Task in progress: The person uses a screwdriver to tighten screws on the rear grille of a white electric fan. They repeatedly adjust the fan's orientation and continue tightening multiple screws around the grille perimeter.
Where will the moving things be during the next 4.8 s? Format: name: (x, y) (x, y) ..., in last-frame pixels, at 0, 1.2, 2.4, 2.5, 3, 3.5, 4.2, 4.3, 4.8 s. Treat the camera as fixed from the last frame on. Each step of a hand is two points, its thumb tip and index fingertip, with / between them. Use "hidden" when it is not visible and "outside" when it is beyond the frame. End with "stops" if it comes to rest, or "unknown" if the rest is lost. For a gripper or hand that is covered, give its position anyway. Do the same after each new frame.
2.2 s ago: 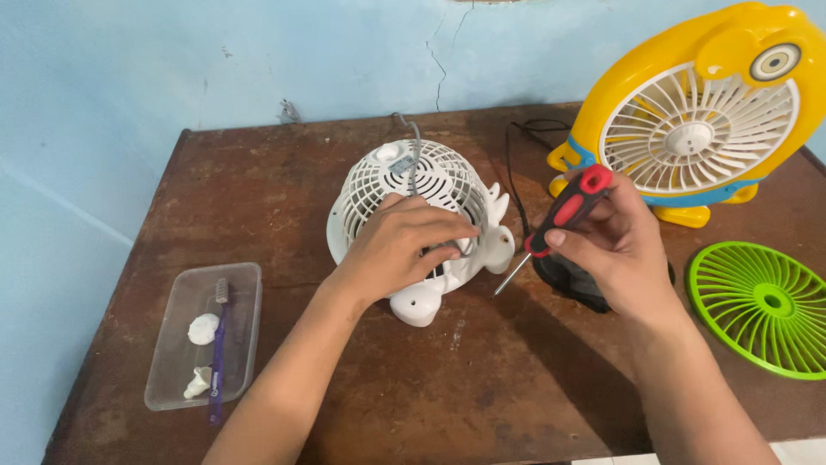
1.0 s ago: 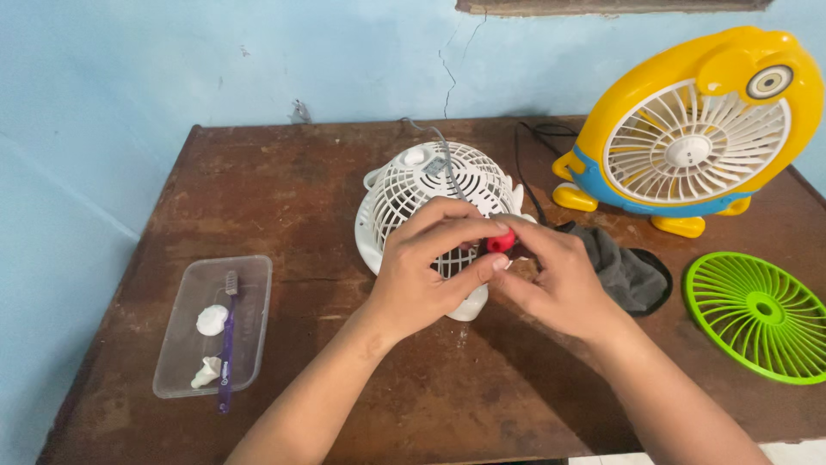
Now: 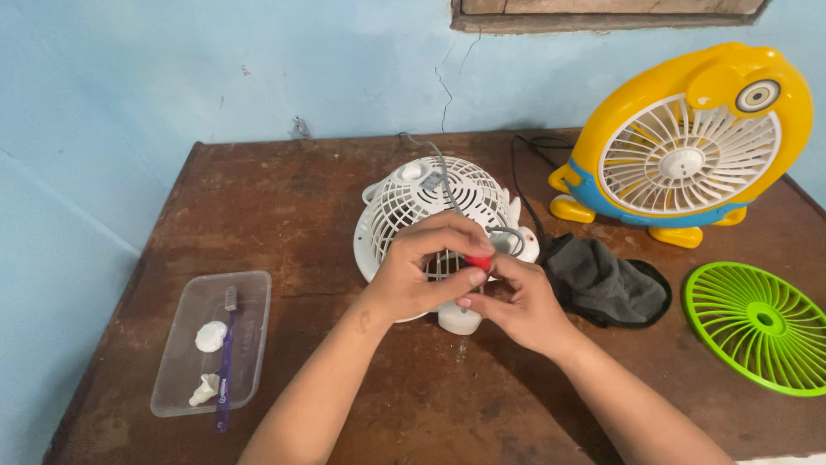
left hand: (478, 275)/(483, 257) (473, 264)/(479, 241) (469, 267)/(481, 231) (478, 273)/(483, 241) (478, 269)/(488, 242) (484, 276)/(491, 243) (486, 283)/(476, 223) (487, 289)/(486, 231) (486, 279)/(485, 236)
right hand: (467, 302)/(469, 277) (476, 292)/(468, 287) (479, 287)/(460, 279) (477, 289)/(464, 275) (478, 293)/(471, 280) (479, 290)/(469, 280) (476, 298)/(474, 273) stops

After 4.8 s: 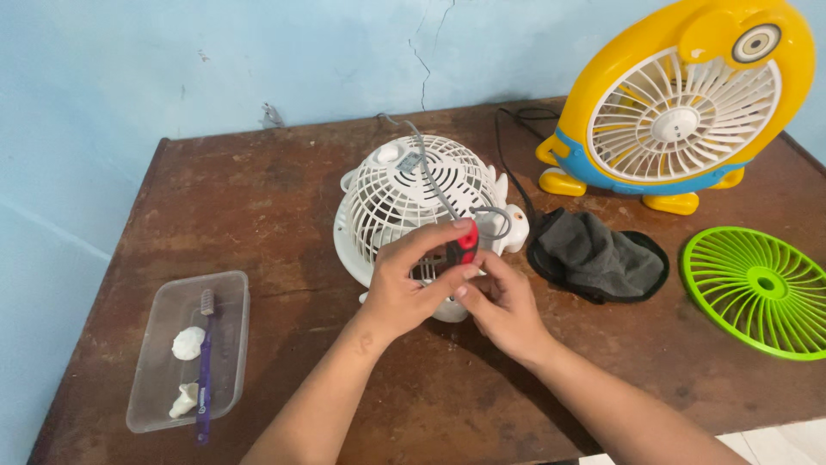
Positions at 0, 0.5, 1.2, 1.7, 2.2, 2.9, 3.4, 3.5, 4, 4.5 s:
left hand: (470, 270)/(467, 224) (473, 266)/(465, 222) (475, 270)/(467, 231) (476, 266)/(470, 221) (471, 267)/(464, 223) (457, 257)/(454, 211) (460, 266)/(464, 231) (464, 265)/(461, 229) (467, 259)/(475, 230) (465, 259)/(478, 235)

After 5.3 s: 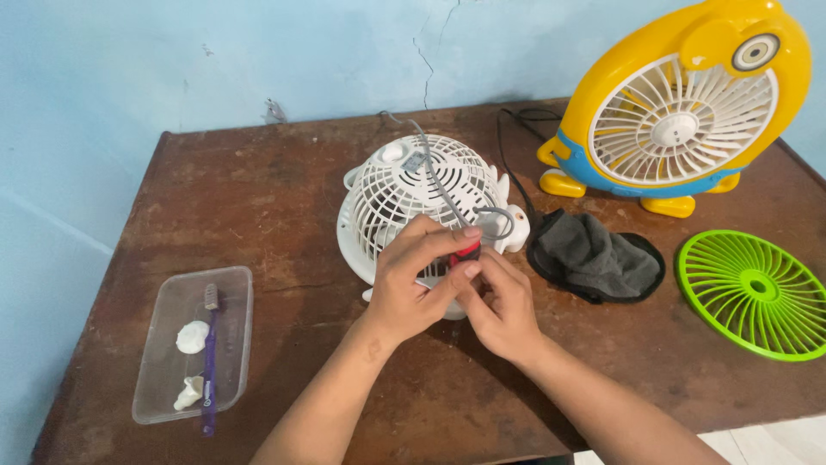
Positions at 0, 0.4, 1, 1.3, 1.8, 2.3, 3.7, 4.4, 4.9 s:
red and black screwdriver: (465, 256) (461, 251) (465, 252) (472, 250) (463, 255) (463, 259) (518, 253) (497, 254) (517, 256)
white electric fan: (421, 208) (421, 208) (421, 208) (421, 208) (421, 208) (421, 208) (445, 232) (477, 219) (477, 219)
left hand: (474, 261)/(474, 228) (471, 259)/(466, 224) (476, 267)/(467, 223) (475, 264)/(472, 233) (479, 267)/(468, 224) (477, 274)/(473, 233) (454, 336)/(453, 325) (463, 269)/(465, 249) (533, 271)/(543, 246)
right hand: (459, 279)/(460, 265) (463, 280)/(468, 258) (462, 273)/(465, 251) (465, 280)/(467, 258) (469, 287)/(476, 254) (457, 292)/(465, 257) (503, 270)/(507, 252) (492, 288)/(496, 253) (507, 295)/(498, 252)

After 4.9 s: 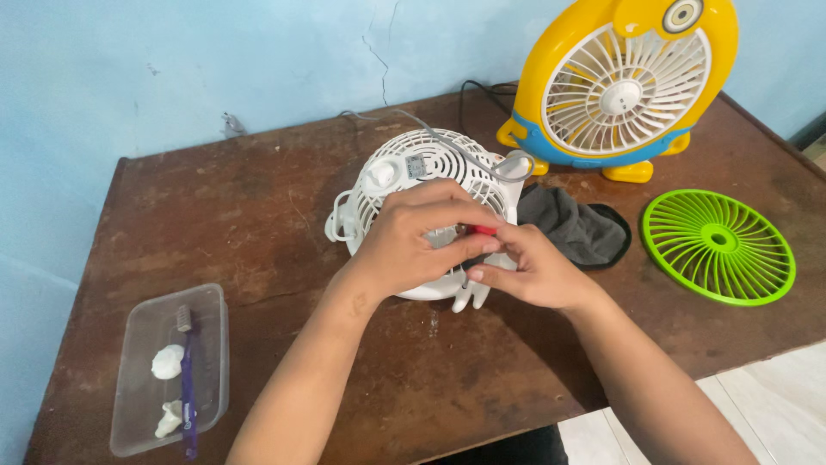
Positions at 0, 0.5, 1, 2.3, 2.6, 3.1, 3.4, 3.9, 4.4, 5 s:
red and black screwdriver: (475, 236) (486, 247) (492, 246) (485, 239) stops
right hand: (473, 276)/(460, 235) (478, 285)/(468, 266) (483, 277)/(471, 262) (477, 264)/(466, 246) (486, 261)/(473, 225) (478, 267)/(470, 234) (483, 268)/(469, 248) (481, 266)/(466, 242) (480, 268)/(465, 246) (477, 274)/(463, 240)

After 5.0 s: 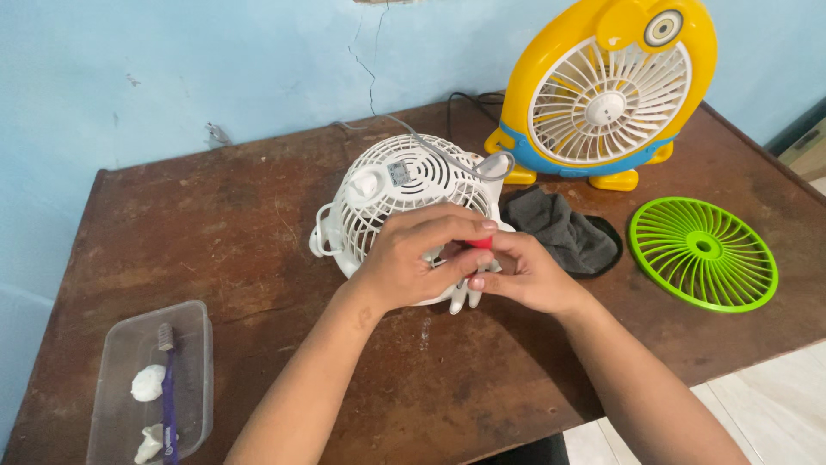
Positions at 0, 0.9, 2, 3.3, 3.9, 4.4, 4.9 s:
left hand: (487, 258)/(487, 232) (482, 260)/(492, 231) (474, 258)/(496, 237) (493, 270)/(494, 238) (495, 269)/(490, 230) (488, 256)/(484, 222) (500, 264)/(505, 227)
right hand: (473, 285)/(459, 251) (476, 275)/(462, 256) (476, 273)/(467, 266) (459, 294)/(463, 246) (462, 289)/(467, 234) (468, 291)/(480, 233) (469, 286)/(490, 228)

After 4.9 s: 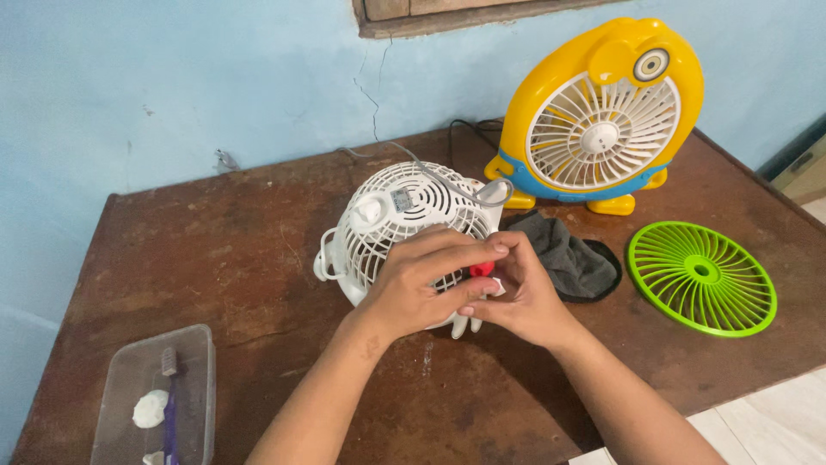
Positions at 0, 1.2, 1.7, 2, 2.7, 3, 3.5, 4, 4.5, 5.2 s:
red and black screwdriver: (479, 271) (475, 267) (476, 269) (467, 269) (478, 273) (471, 271) (476, 272) (462, 269) (479, 271) (474, 269)
left hand: (496, 287)/(500, 252) (475, 280)/(480, 256) (474, 283)/(475, 260) (482, 283)/(470, 256) (470, 278)/(473, 262) (479, 286)/(473, 264) (483, 284)/(480, 261) (485, 285)/(468, 259) (481, 283)/(480, 259) (491, 291)/(484, 257)
right hand: (467, 309)/(487, 251) (471, 299)/(481, 240) (470, 300)/(478, 241) (468, 312)/(472, 253) (472, 304)/(474, 250) (467, 321)/(467, 258) (467, 311)/(474, 254) (471, 306)/(476, 256) stops

